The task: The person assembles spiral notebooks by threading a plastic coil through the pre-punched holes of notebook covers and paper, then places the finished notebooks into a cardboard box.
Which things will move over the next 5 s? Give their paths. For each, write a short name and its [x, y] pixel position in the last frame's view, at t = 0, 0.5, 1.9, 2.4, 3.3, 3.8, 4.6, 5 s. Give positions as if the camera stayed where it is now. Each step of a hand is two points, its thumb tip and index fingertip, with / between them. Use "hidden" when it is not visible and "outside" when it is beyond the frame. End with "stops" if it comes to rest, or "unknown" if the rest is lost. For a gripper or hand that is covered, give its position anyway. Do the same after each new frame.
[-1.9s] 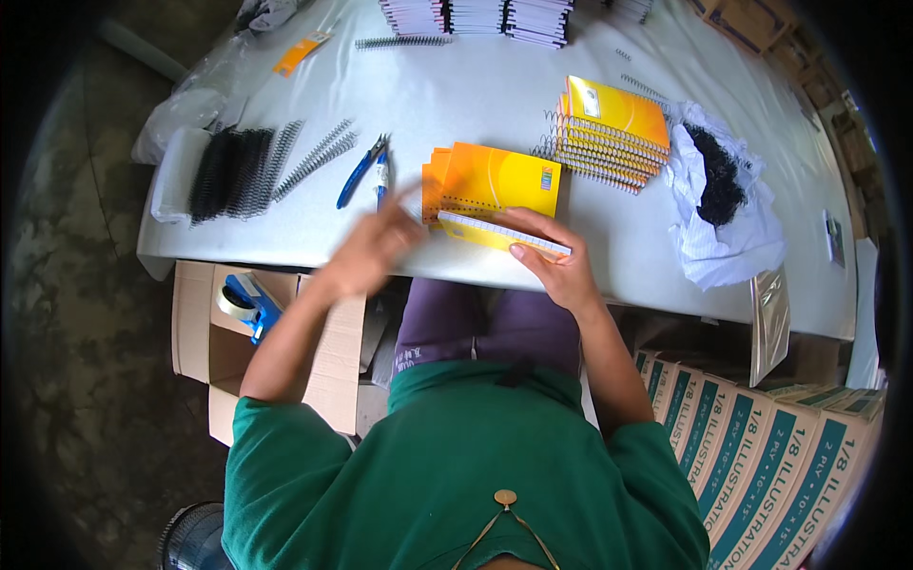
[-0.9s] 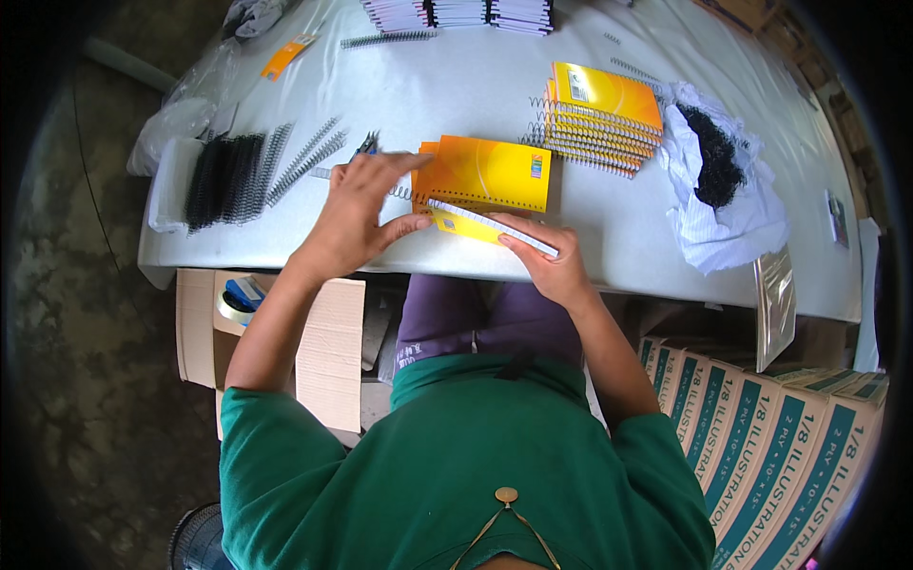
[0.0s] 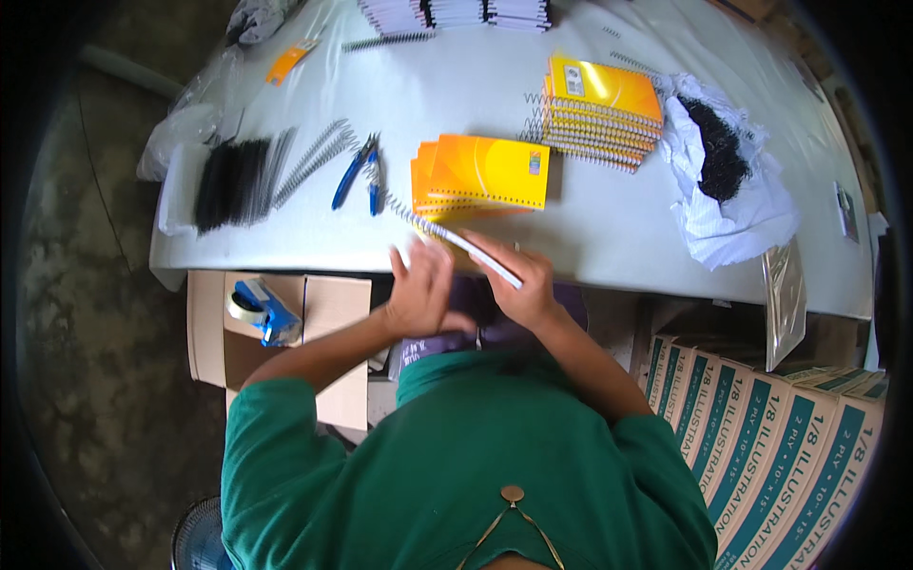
yellow-orange notebook: [468, 252] [465, 262] [538, 141] [608, 83] stops
yellow-orange notebook: [491, 171] [491, 171] [491, 171] [491, 171] [495, 221] [497, 223] [482, 241] [468, 263]
black spiral coil: [417, 221] [450, 254] [551, 102] [612, 58] stops
black spiral coil: hidden hidden hidden hidden [299, 138] [413, 213] [393, 208] [420, 237]
left hand: [474, 328]/[442, 250] [459, 264]/[409, 205] [567, 140]/[511, 70] [570, 158]/[558, 90] [311, 141]/[300, 129] [412, 207]/[409, 228] [468, 303]/[463, 244] [448, 235]/[350, 148]
right hand: [482, 261]/[467, 233] [470, 267]/[455, 234] [606, 156]/[628, 127] [671, 202]/[677, 188] [515, 234]/[499, 211] [513, 233]/[503, 208] [501, 245]/[485, 219] [491, 264]/[468, 238]

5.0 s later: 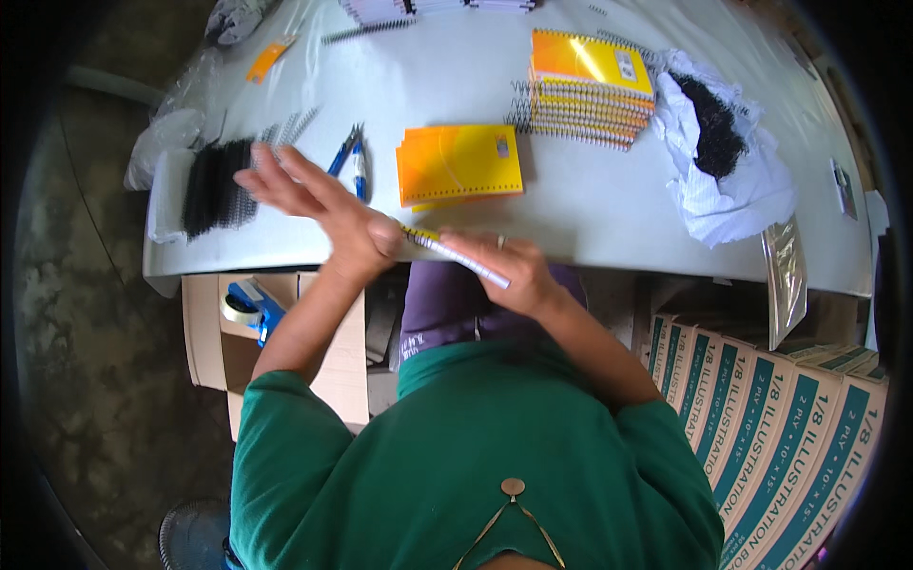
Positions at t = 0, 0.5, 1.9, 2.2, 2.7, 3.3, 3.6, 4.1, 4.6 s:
yellow-orange notebook: [454, 254] [457, 250] [605, 35] [593, 59] stops
yellow-orange notebook: [462, 161] [462, 161] [462, 161] [462, 161] [487, 236] [497, 211] [489, 216] stops
black spiral coil: [404, 231] [430, 234] [599, 40] [588, 79] [580, 83] stops
black spiral coil: hidden hidden hidden hidden hidden [299, 146] [396, 209] [401, 212] [400, 219]
left hand: [432, 227]/[326, 145] [461, 221]/[366, 175] [557, 50]/[552, 31] [555, 93]/[550, 54] [420, 197]/[426, 189] [311, 182]/[325, 150] [401, 209]/[403, 182] [397, 211]/[396, 225] [397, 201]/[397, 237]
right hand: [478, 253]/[452, 229] [460, 266]/[459, 203] [640, 80]/[634, 51] [643, 107]/[643, 59] [483, 256]/[499, 206] [509, 218]/[496, 195] [502, 230]/[489, 206] stops

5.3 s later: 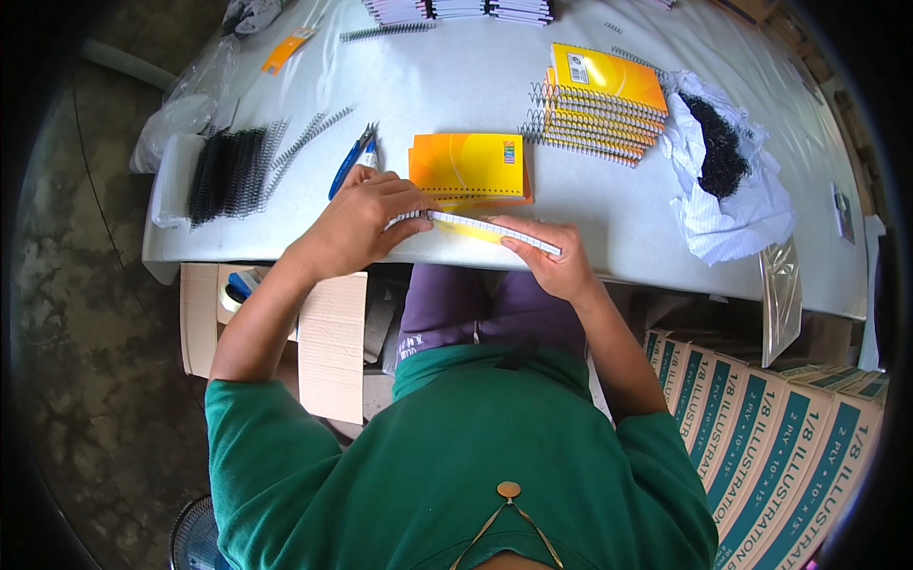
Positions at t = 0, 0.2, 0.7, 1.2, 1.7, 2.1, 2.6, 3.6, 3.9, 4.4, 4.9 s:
yellow-orange notebook: [488, 231] [484, 236] [474, 252] [478, 242] [478, 268] [394, 274] [503, 221] [499, 231] [500, 234] [499, 239] [588, 139]
black spiral coil: [399, 218] [410, 204] [404, 218] [430, 220] [444, 232] [462, 219] [485, 203] [467, 210] [478, 219] [484, 215] [630, 95]
left hand: [420, 241]/[422, 206] [454, 248]/[435, 182] [462, 299]/[429, 214] [476, 327]/[474, 260] [481, 197]/[438, 116] [435, 30]/outside [515, 180]/[494, 179] [489, 257]/[508, 219] [498, 243]/[510, 217] [498, 249]/[511, 226] [527, 139]/[481, 86]
right hand: [506, 246]/[494, 222] [496, 249]/[485, 222] [487, 256]/[467, 234] [482, 257]/[480, 205] [461, 258]/[471, 250] [373, 300]/[374, 285] [487, 227]/[483, 209] [481, 239]/[472, 219] [472, 240]/[466, 221] [475, 237]/[471, 225] [632, 161]/[611, 125]

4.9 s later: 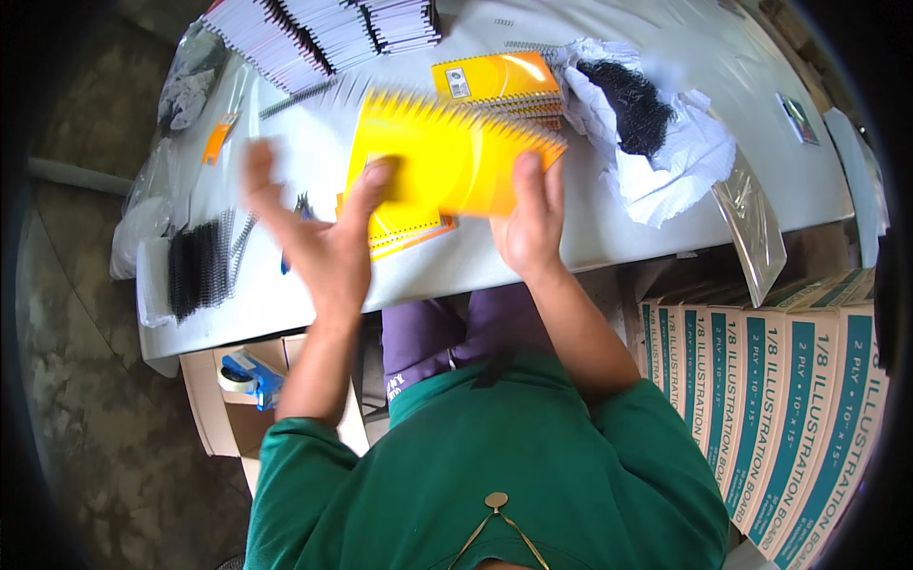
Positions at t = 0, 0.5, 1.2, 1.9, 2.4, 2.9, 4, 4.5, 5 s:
yellow-orange notebook: [449, 160] [483, 70] [482, 78] [470, 91] [478, 93] stops
yellow-orange notebook: [399, 222] [399, 222] [399, 222] [399, 222] [338, 228] [374, 255] [346, 273] [379, 275] [375, 279]
black spiral coil: [442, 110] [485, 48] [475, 53] [471, 64] stops
left hand: [402, 180]/[348, 147] [464, 76]/[439, 69] [422, 101]/[446, 130] [434, 112]/[416, 95] [361, 256]/[356, 233] [326, 282]/[316, 231] [344, 273]/[291, 261] [272, 254]/[253, 230] [247, 245]/[249, 242]
right hand: [515, 157]/[490, 129] [540, 76]/[545, 71] [551, 84]/[546, 90] [524, 87]/[536, 92] [457, 264]/[470, 212] [412, 263]/[401, 229] [403, 271]/[397, 249] [414, 271]/[400, 254] [413, 272]/[397, 260]

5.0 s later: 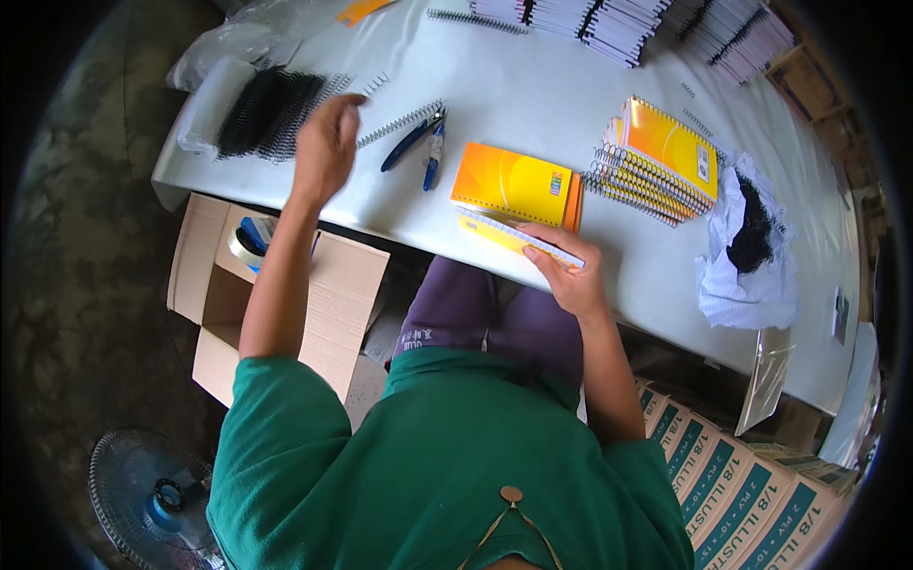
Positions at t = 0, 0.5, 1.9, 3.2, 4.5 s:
yellow-orange notebook: [516, 238] [515, 233] [495, 255] [509, 241] [672, 142]
yellow-orange notebook: [512, 182] [512, 182] [512, 182] [512, 182] [504, 200]
black spiral coil: [357, 100] [430, 210] [419, 207] [479, 210] [656, 161]
left hand: [371, 119]/[368, 118] [431, 199]/[422, 236] [479, 327]/[475, 252] [522, 258]/[536, 239] [504, 236]/[511, 213]
right hand: [530, 249]/[523, 230] [528, 246]/[522, 224] [502, 262]/[491, 229] [492, 243]/[542, 186] [563, 308]/[579, 266]

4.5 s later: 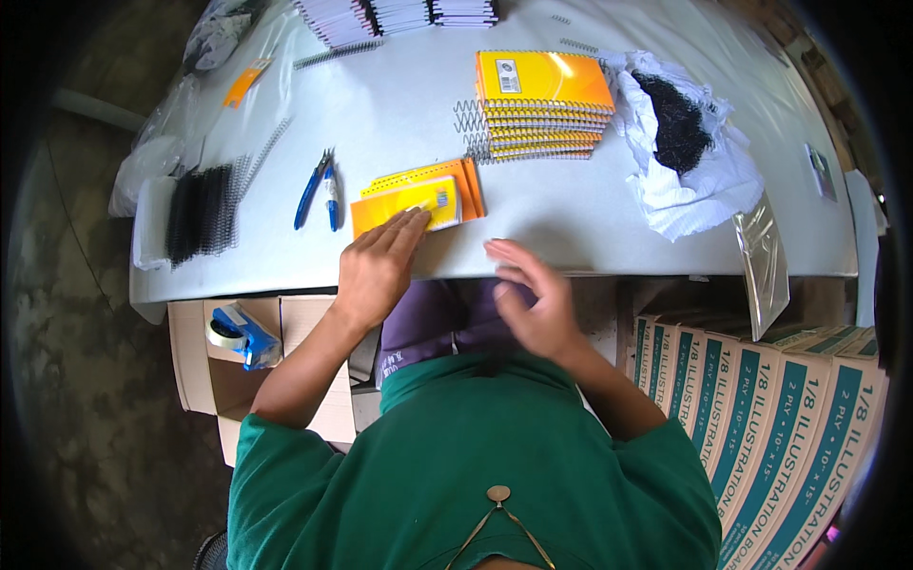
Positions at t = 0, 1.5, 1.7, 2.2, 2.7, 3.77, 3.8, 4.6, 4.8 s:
yellow-orange notebook: [407, 208] [449, 226] [447, 230] [438, 249] [415, 275] [417, 251] [417, 250] [430, 228] [581, 66]
black spiral coil: [262, 154] [369, 219] [351, 228] [347, 207] [359, 255] [377, 245] [379, 244] [419, 215] [620, 23]
left hand: [416, 242]/[416, 218] [373, 201]/[376, 242] [369, 201]/[370, 229] [426, 290]/[402, 226] [418, 302]/[351, 229] [453, 266]/[396, 181] [456, 274]/[390, 182] [447, 235]/[453, 174] [514, 101]/[464, 24]
right hand: [493, 288]/[493, 242] [467, 234]/[454, 211] [465, 239]/[451, 216] [454, 254]/[438, 228] [433, 277]/[412, 260] [420, 271]/[404, 233] [420, 271]/[403, 238] [451, 233]/[452, 202] [645, 97]/[639, 62]

